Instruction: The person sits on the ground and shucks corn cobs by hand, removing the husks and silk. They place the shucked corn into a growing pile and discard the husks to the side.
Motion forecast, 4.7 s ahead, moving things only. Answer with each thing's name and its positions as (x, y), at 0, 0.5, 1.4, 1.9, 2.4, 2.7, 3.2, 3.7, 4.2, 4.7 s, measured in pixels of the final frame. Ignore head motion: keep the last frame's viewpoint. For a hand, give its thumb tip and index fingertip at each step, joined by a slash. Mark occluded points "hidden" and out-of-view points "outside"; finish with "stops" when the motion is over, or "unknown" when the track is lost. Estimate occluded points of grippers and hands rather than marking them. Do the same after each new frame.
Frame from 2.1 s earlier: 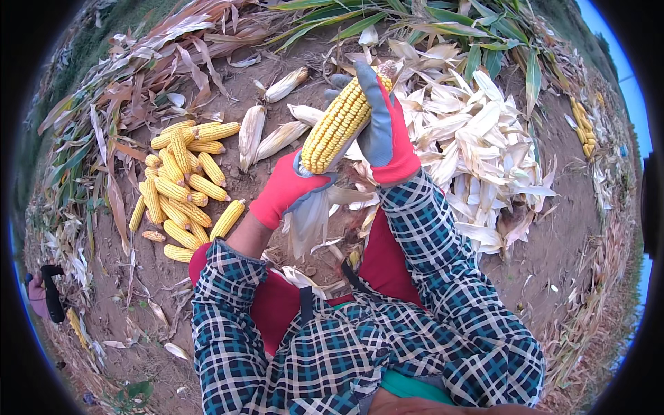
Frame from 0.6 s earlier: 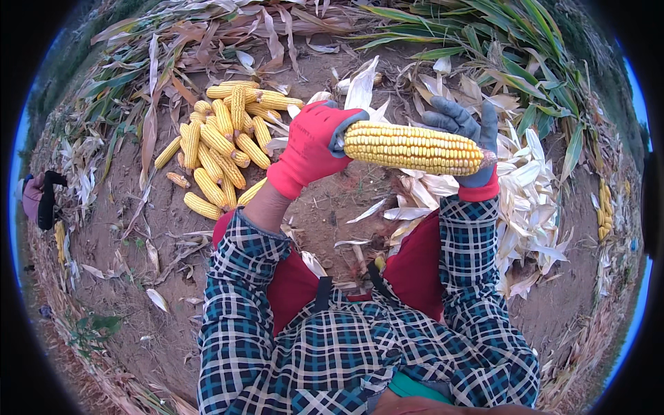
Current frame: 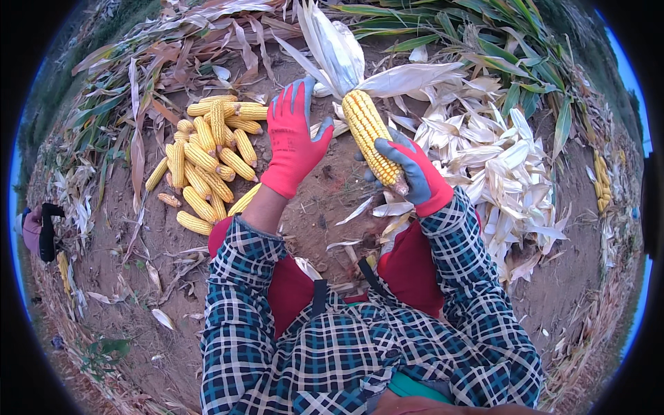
large yellow corn cob: (371, 137) (327, 129) (345, 172) (335, 191) (345, 190) (351, 189) (363, 188) (315, 145) (296, 106) (329, 127)
bunch of pale corn husks: hidden hidden hidden hidden hidden hidden (430, 113) (493, 91) (523, 149) (523, 149)
left hand: (330, 123)/(309, 81) (339, 130)/(348, 124) (353, 190)/(366, 179) (342, 204)/(350, 183) (343, 189)/(343, 165) (341, 210)/(345, 198) (371, 207)/(377, 206) (324, 147)/(334, 156) (307, 105)/(307, 103) (332, 114)/(332, 109)
right hand: (381, 143)/(365, 134) (343, 161)/(358, 118) (398, 125)/(405, 103) (381, 133)/(377, 137) (392, 122)/(389, 120) (394, 126)/(387, 129) (395, 158)/(378, 150) (516, 116)/(502, 98) (342, 141)/(341, 133) (332, 172)/(335, 139)

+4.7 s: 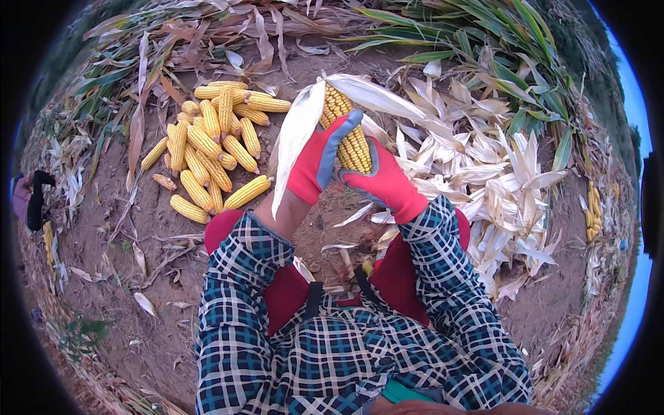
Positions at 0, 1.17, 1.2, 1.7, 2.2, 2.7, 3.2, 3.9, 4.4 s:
large yellow corn cob: (345, 129) (388, 113) (380, 116) (351, 147) (373, 181) (371, 166) (380, 166) (356, 161) (302, 105)
tuft of white husk leaves: hidden hidden hidden hidden (451, 106) (426, 84) (457, 72) hidden hidden
left hand: (351, 116)/(350, 111) (341, 103)/(340, 98) (360, 112)/(352, 102) (359, 138)/(368, 141) (383, 173)/(387, 177) (379, 193)/(377, 156) (393, 180)/(401, 169) (371, 171)/(382, 161) (310, 94)/(319, 85)
right hand: (344, 174)/(348, 142) (373, 144)/(377, 135) (368, 145)/(376, 135) (383, 130)/(408, 107) (420, 118)/(427, 109) (390, 112)/(402, 94) (449, 83)/(451, 91) (538, 130)/(518, 106) (356, 156)/(355, 123)

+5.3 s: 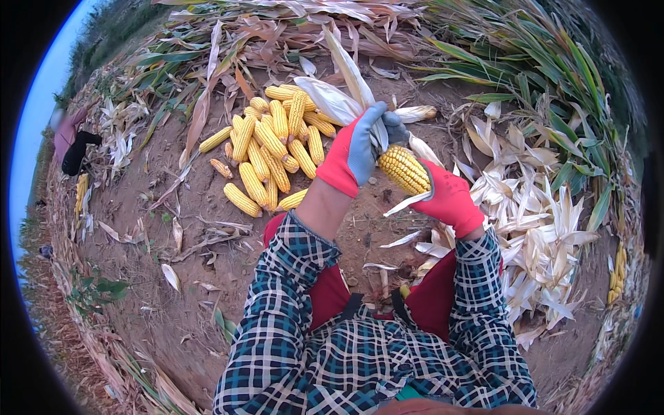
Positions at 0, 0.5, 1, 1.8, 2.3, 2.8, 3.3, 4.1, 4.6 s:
large yellow corn cob: (405, 171) (368, 188) (508, 162) (328, 156) (273, 126) stops
corn ear with pale husk and brown silk: (390, 157) (390, 157) (390, 157) (390, 157) (390, 157) (390, 157) (374, 139) (393, 132) (513, 232)
thin white husk strips: (340, 91) (303, 93) (438, 222) hidden hidden hidden hidden hidden hidden
left hand: (373, 104)/(390, 120) (308, 90)/(315, 122) (423, 210)/(421, 180) (343, 153)/(343, 156) (388, 184)/(386, 176) (375, 296)/(394, 266) (357, 287)/(372, 258) (393, 205)/(394, 200) (412, 163)/(432, 161)
right hand: (408, 204)/(417, 160) (368, 196)/(353, 197) (505, 172)/(493, 151) (453, 155)/(432, 153) (417, 169)/(400, 173) (372, 221)/(382, 219) (386, 172)/(388, 150) (404, 158)/(406, 117) (443, 202)/(440, 164)

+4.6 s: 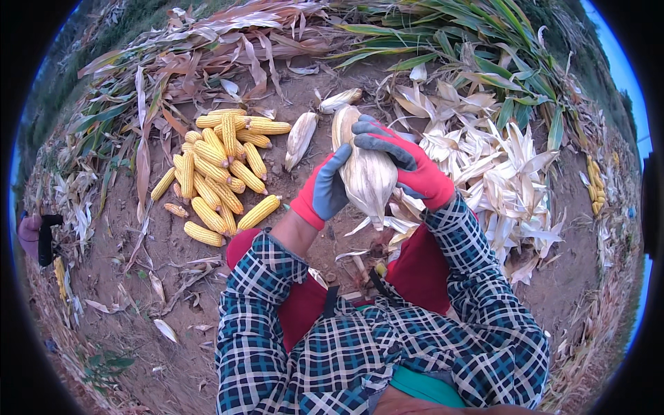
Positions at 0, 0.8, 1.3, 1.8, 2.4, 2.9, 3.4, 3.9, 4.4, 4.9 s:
corn ear with pale husk and brown silk: (363, 166) (362, 110) (378, 120) (352, 114) (335, 136) (283, 131) (293, 143) (365, 188) (424, 241) (344, 185)
left hand: (339, 146)/(361, 138) (344, 155)/(325, 112) (359, 149)/(335, 112) (358, 136)/(328, 107) (340, 119)/(329, 108) (239, 102)/(250, 98) (244, 98)/(276, 96) (344, 138)/(345, 153) (402, 220)/(398, 210) (290, 123)/(282, 115)
right hand: (379, 173)/(363, 138) (367, 96)/(367, 98) (392, 94)/(387, 90) (376, 106)/(366, 101) (388, 95)/(358, 95) (327, 174)/(330, 150) (324, 196)/(331, 200) (324, 236)/(328, 241) (329, 237)/(328, 224) (388, 208)/(383, 196)

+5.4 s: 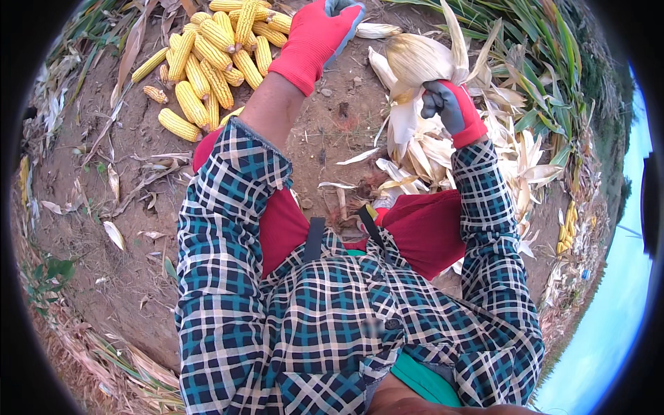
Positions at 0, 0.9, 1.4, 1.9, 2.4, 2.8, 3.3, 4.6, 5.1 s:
corn ear with pale husk and brown silk: (413, 78) (363, 119) (377, 136) (385, 79) (420, 55) (423, 69) (389, 63) (371, 43) (384, 62)
left hand: (352, 9)/(352, 9) (392, 29)/(385, 17) (380, 38)/(367, 10) (390, 73)/(381, 34) (408, 103)/(405, 67) (400, 112)/(400, 63) (413, 99)/(410, 74) (385, 19)/(373, 14) outside/(400, 13)
right hand: (429, 80)/(439, 99) (390, 126)/(369, 131) (389, 131)/(374, 130) (387, 79)/(385, 73) (469, 57)/(446, 51) (468, 59)/(455, 54) (460, 59)/(451, 41) (364, 95)/(380, 59) (392, 119)/(395, 71)

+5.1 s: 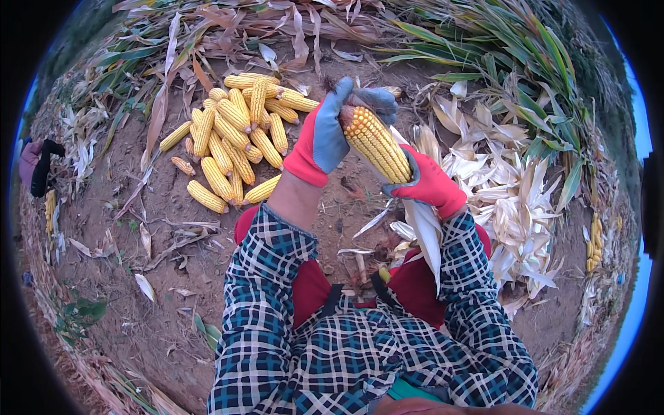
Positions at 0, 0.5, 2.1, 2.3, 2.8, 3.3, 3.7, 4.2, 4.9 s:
corn ear with pale husk and brown silk: (376, 143) (356, 124) (415, 140) (399, 133) (351, 97) (277, 90) (355, 104) (412, 151) (416, 168)
left hand: (342, 79)/(381, 95) (305, 87)/(334, 80) (418, 180)/(409, 150) (409, 160)/(402, 141) (370, 105)/(368, 102) (282, 73)/(283, 71) (355, 94)/(367, 89) (405, 183)/(396, 141) (413, 180)/(420, 175)
right hand: (389, 193)/(389, 146) (364, 167)/(400, 120) (404, 143)/(415, 126) (415, 125)/(403, 117) (357, 169)/(357, 153) (411, 142)/(416, 120) (429, 112)/(394, 101) (454, 116)/(438, 109) (472, 112)/(474, 99)

